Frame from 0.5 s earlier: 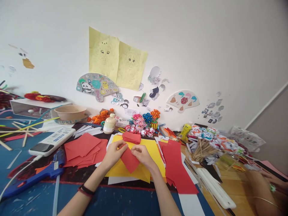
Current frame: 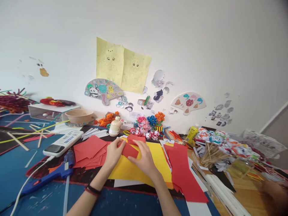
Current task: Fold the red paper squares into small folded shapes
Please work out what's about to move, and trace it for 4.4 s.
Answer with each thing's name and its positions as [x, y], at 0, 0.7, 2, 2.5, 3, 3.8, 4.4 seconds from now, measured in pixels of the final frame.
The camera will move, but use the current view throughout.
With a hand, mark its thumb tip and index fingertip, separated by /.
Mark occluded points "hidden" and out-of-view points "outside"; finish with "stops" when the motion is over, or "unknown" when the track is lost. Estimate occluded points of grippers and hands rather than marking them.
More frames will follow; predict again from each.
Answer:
red paper square: [130, 151] [135, 147] [131, 167] [133, 166] [133, 165] [132, 160] [135, 156]
left hand: [125, 140]/[125, 143] [127, 141]/[129, 139] [134, 151]/[134, 152] [134, 148]/[135, 149] [133, 149]/[131, 150] [130, 148]/[129, 149] [132, 146]/[131, 146]
right hand: [131, 154]/[134, 142] [141, 147]/[139, 144] [136, 152]/[134, 154] [137, 149]/[136, 151] [137, 151]/[137, 153] [137, 150]/[137, 153] [140, 150]/[143, 139]

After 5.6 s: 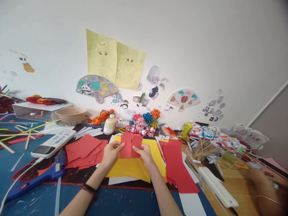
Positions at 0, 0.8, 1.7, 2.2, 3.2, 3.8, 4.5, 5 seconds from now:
right hand: [134, 146]/[133, 144] [134, 146]/[133, 143] [133, 148]/[132, 148] [133, 148]/[132, 151] [132, 149]/[133, 152] [132, 148]/[132, 150] stops

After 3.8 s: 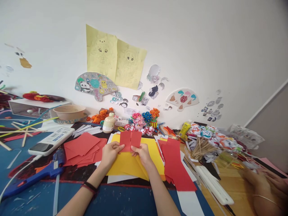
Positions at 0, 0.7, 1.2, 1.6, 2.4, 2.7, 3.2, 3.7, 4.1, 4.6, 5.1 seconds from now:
red paper square: [130, 142] [130, 140] [129, 140] [129, 143] [129, 145] [128, 142] [131, 133] [130, 135] stops
red paper square: [82, 145] [82, 145] [82, 145] [82, 145] [82, 145] [82, 145] [82, 145] [77, 142] [102, 134] [130, 137] [133, 137]
left hand: [125, 146]/[122, 148] [125, 142]/[125, 146] [125, 143]/[124, 144] [124, 146]/[123, 147] [123, 146]/[123, 148] [124, 144]/[123, 148] [121, 142]/[121, 140] [93, 141]/[93, 142] [111, 138]/[112, 137] [132, 147]/[130, 139] [125, 139]/[130, 134]
right hand: [131, 146]/[131, 148] [134, 142]/[132, 149] [131, 146]/[131, 147] [132, 147]/[134, 152] [132, 148]/[130, 150] [131, 147]/[132, 151] [136, 136]/[136, 142] [140, 136]/[141, 140] [135, 140]/[130, 144] [135, 142]/[133, 138] [133, 143]/[130, 143]

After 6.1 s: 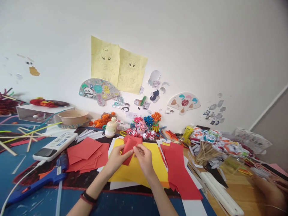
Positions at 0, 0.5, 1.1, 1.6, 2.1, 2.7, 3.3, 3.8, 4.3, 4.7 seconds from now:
red paper square: [129, 149] [129, 154] [128, 155] [129, 155] [127, 162] [129, 161] [130, 158] [135, 152] [133, 153] [131, 165]
left hand: [134, 150]/[133, 149] [132, 147]/[132, 147] [132, 149]/[132, 147] [132, 149]/[132, 147] [127, 145]/[127, 150] [130, 147]/[129, 153] [131, 149]/[126, 158] [132, 149]/[131, 156] [125, 147]/[124, 153] [131, 153]/[130, 156]
right hand: [135, 147]/[134, 149] [135, 148]/[135, 154] [135, 150]/[133, 155] [134, 150]/[133, 156] [132, 154]/[134, 159] [133, 153]/[135, 158] [136, 151]/[136, 156] [141, 147]/[141, 153] [140, 152]/[140, 156] [134, 155]/[133, 158]

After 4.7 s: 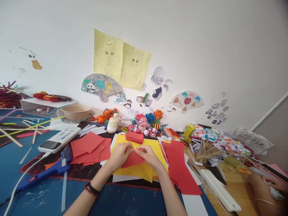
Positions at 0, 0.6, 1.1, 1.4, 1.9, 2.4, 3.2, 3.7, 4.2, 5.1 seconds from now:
red paper square: [133, 159] [141, 154] [134, 158] [141, 159] [143, 152] [134, 152] [123, 143] [132, 150] [134, 149] [140, 148]
left hand: [133, 148]/[133, 151] [129, 152]/[130, 155] [133, 149]/[132, 152] [134, 155]/[135, 158] [132, 151]/[133, 155] [131, 143]/[130, 147] [117, 135]/[119, 138] [129, 141]/[130, 145] [132, 142]/[133, 139] [133, 148]/[137, 136]
right hand: [136, 150]/[135, 153] [146, 144]/[146, 147] [136, 147]/[136, 152] [143, 146]/[144, 150] [149, 143]/[149, 148] [139, 147]/[139, 150] [141, 152]/[140, 157] [129, 155]/[131, 142] [139, 144]/[135, 138] [144, 143]/[144, 137]

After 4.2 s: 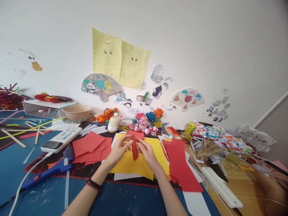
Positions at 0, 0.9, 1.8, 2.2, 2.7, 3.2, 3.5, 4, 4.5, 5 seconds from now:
red paper square: [135, 148] [140, 146] [134, 158] [141, 153] [138, 148] [130, 151] [129, 146] [136, 147] [134, 158] [132, 163]
left hand: [133, 141]/[134, 137] [133, 146]/[137, 135] [135, 147]/[134, 150] [134, 151]/[133, 155] [132, 141]/[132, 144] [125, 138]/[126, 141] [123, 136]/[123, 139] [135, 142]/[135, 136] [133, 144]/[134, 141] [135, 147]/[135, 148]
right hand: [139, 143]/[136, 137] [144, 141]/[144, 135] [138, 147]/[137, 149] [147, 142]/[147, 145] [144, 143]/[143, 145] [140, 152]/[140, 157] [137, 147]/[137, 142] [135, 148]/[136, 137] [141, 145]/[138, 142] [138, 148]/[135, 151]

